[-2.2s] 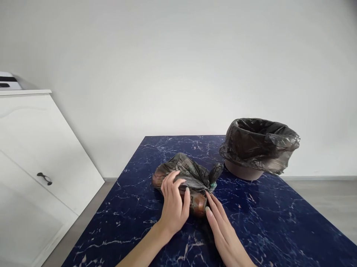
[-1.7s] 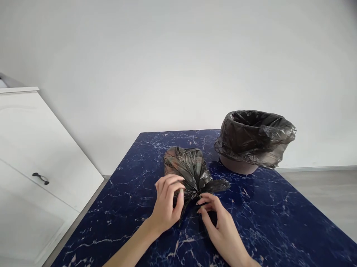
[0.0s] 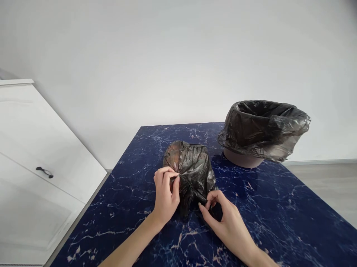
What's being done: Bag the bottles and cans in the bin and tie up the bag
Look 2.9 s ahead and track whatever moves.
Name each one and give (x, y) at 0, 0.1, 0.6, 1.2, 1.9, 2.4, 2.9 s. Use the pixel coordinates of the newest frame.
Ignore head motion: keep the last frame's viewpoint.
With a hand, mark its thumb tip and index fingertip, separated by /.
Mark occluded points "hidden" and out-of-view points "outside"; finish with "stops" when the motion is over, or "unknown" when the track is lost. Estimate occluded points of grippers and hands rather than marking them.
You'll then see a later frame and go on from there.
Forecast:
black plastic trash bag: (190, 172) (190, 172) (186, 172) (175, 196) (182, 187) (181, 191) (179, 199)
left hand: (177, 178)/(179, 178) (175, 177)/(177, 178) (156, 163)/(156, 165) (140, 168)/(138, 161) (181, 215)/(186, 213) (186, 222)/(192, 213) (190, 243)/(190, 217)
right hand: (202, 203)/(208, 206) (202, 203)/(208, 207) (205, 205)/(209, 211) (193, 239)/(199, 245) (197, 247)/(198, 241) (219, 172)/(212, 164) (217, 178)/(221, 183)

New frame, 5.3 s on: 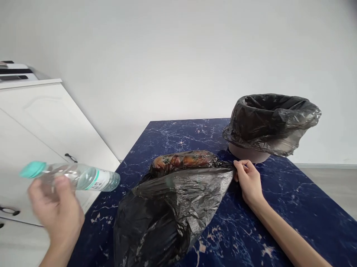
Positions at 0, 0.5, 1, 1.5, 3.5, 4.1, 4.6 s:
black plastic trash bag: (170, 208) (174, 208) (176, 207) (179, 204) (176, 210) stops
clear plastic bottle with teal cap: (75, 178) (109, 163) (112, 161) stops
clear plastic bottle with teal cap: hidden hidden hidden hidden (69, 200) (87, 184) (98, 173)
left hand: (73, 174)/(55, 167) (111, 161)/(97, 154) (124, 203)/(129, 199) (162, 190)/(153, 169) (39, 181)/(44, 175) (100, 175)/(74, 169) (114, 184)/(82, 177)

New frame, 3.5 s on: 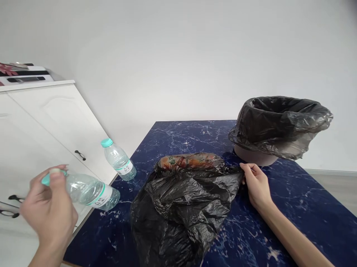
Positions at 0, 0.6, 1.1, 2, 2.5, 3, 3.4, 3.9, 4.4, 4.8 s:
black plastic trash bag: (181, 208) (181, 207) (182, 206) (187, 204) (188, 206) (184, 202) (186, 200) (184, 198) (196, 211) (210, 213)
clear plastic bottle with teal cap: (85, 190) (99, 177) (109, 168) stops
orange soda can: hidden hidden hidden hidden hidden hidden hidden hidden (190, 184) (166, 205)
left hand: (61, 172)/(63, 167) (111, 170)/(88, 163) (122, 179)/(95, 171) (176, 196)/(185, 180) unknown
right hand: (239, 162)/(244, 170) (238, 163)/(243, 171) (238, 162)/(242, 170) (237, 162)/(241, 171) (236, 162)/(241, 171) (236, 160)/(240, 170) (236, 161)/(240, 171) (241, 159)/(244, 168) (259, 159)/(263, 166) (271, 163)/(273, 167)

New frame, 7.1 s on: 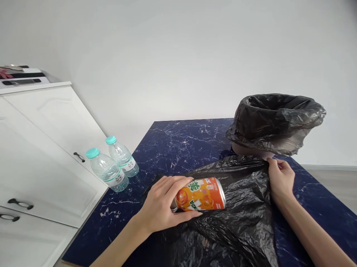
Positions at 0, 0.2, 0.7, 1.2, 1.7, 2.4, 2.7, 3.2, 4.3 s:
orange soda can: (201, 195) (209, 202) (193, 175) (146, 163) stops
orange soda can: hidden (158, 194) (173, 202) (173, 202) (173, 202) (173, 202) (172, 203) (137, 185) (131, 182)
left hand: (199, 214)/(193, 180) (208, 222)/(203, 188) (192, 191)/(179, 166) (149, 166)/(144, 154) (146, 168)/(144, 156) (164, 213)/(170, 191) (162, 212)/(174, 191) (135, 197)/(136, 170) (135, 182)/(136, 164)

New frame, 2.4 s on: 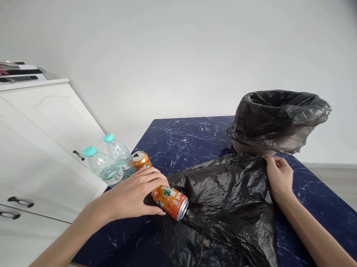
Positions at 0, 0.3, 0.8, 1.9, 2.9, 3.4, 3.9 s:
black plastic trash bag: (220, 211) (220, 211) (218, 211) (218, 211) (220, 214) (230, 216) (236, 210)
orange soda can: (171, 202) (171, 203) (134, 185) (130, 181) (131, 177) stops
left hand: (163, 212)/(170, 190) (162, 211)/(174, 190) (133, 197)/(135, 170) (134, 182)/(135, 163) (183, 215)/(187, 209) (201, 243)/(195, 229) (218, 233)/(210, 211)
right hand: (265, 158)/(267, 162) (265, 158)/(267, 162) (265, 158)/(266, 162) (264, 158)/(265, 162) (285, 176)/(291, 184) (312, 220)/(320, 230) (290, 226)/(299, 237)

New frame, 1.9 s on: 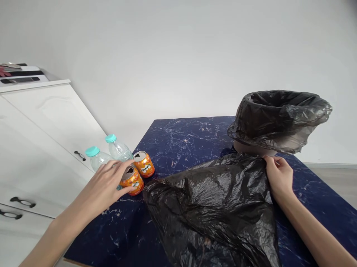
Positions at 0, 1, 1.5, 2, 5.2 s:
black plastic trash bag: (219, 210) (221, 213) (230, 215) (237, 210) (195, 224)
left hand: (135, 181)/(136, 163) (184, 214)/(188, 208) (202, 242)/(196, 228) (219, 232)/(211, 210) unknown
right hand: (264, 158)/(266, 161) (285, 175)/(292, 183) (312, 218)/(320, 229) (291, 225)/(299, 235) (278, 235)/(277, 217)

